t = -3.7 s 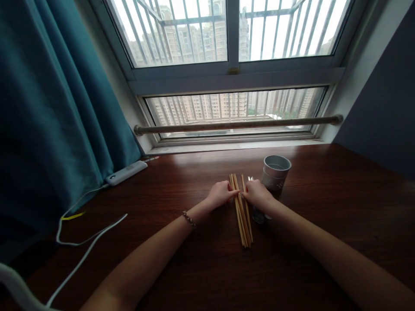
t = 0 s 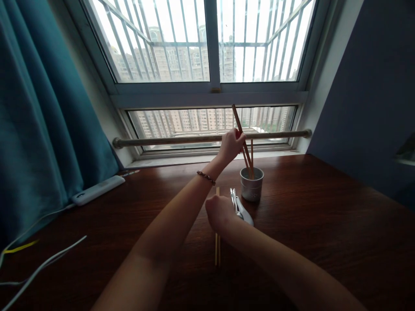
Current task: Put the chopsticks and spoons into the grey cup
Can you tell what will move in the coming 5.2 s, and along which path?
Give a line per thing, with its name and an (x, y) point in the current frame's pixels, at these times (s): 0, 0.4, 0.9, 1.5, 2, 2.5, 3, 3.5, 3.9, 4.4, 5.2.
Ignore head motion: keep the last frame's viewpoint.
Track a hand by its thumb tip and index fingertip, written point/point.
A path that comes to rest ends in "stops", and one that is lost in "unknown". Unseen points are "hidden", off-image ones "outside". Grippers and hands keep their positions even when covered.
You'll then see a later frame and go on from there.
pair of wooden chopsticks: (243, 143) (241, 150) (239, 161) (232, 164) stops
pair of wooden chopsticks: (217, 236) (217, 236) (218, 235) (221, 225) (229, 190) (268, 141) (248, 158) (244, 160) (244, 160) stops
short metal soup spoon: (237, 208) (237, 208) (237, 208) (237, 208) (237, 208) (237, 208) (237, 208) (237, 208) (237, 208) (237, 208) (234, 216)
left hand: (244, 135)/(242, 140) (243, 146)/(240, 149) (242, 162)/(240, 166) (205, 187)/(204, 189) (196, 194)/(195, 192) (202, 198)/(201, 198) (204, 200)/(203, 199) (204, 201)/(204, 201) (205, 201)/(204, 200) (216, 201)/(212, 206) (236, 197)/(231, 196)
right hand: (215, 209)/(210, 211) (214, 214)/(210, 212) (214, 215)/(212, 214) (214, 215)/(215, 206) (227, 178)/(229, 182) (265, 148)/(268, 146) (251, 167)/(252, 166) (249, 169)/(249, 167) (248, 170)/(249, 168) (237, 188)/(240, 188) unknown

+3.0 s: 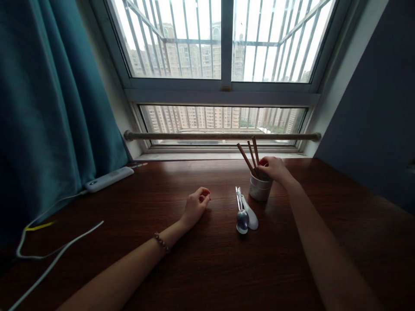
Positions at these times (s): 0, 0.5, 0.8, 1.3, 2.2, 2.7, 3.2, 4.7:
white ceramic soup spoon: (250, 213) (250, 213) (250, 213) (250, 213) hidden hidden (261, 179) (264, 169)
short metal soup spoon: (242, 213) (242, 213) (242, 213) (242, 213) (240, 214) (239, 210) (232, 202) (255, 162)
left hand: (211, 196)/(210, 195) (211, 197)/(210, 196) (212, 197)/(211, 196) (222, 197)/(218, 202) (242, 195)/(237, 194) (240, 193)/(236, 194) (241, 189)/(238, 194) (250, 161)/(246, 160)
right hand: (259, 167)/(260, 166) (256, 168)/(256, 167) (256, 169)/(256, 167) (244, 186)/(247, 186) unknown

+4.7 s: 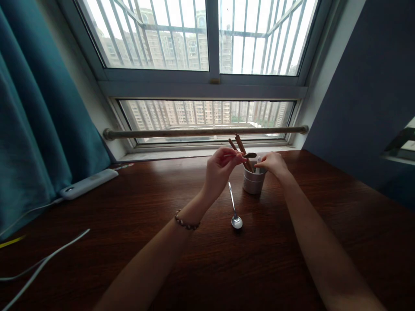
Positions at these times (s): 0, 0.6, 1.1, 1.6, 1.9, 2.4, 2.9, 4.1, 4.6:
short metal soup spoon: (246, 155) (250, 169) hidden hidden hidden hidden hidden hidden hidden
long-handled metal spoon: (234, 209) (234, 209) (234, 209) (234, 209) (228, 206) (228, 180) (272, 152) hidden (259, 164)
left hand: (241, 156)/(237, 155) (249, 168)/(247, 166) (241, 167)/(241, 164) (222, 198)/(216, 197) (225, 203)/(217, 203) (214, 193)/(207, 197) (228, 211)/(221, 209) (234, 219)/(228, 210) (233, 221)/(229, 210)
right hand: (255, 166)/(260, 166) (257, 159)/(263, 160) (256, 176)/(260, 179) (231, 195)/(234, 191) (228, 198)/(233, 196) (248, 164)/(247, 161) (281, 144)/(281, 145) unknown

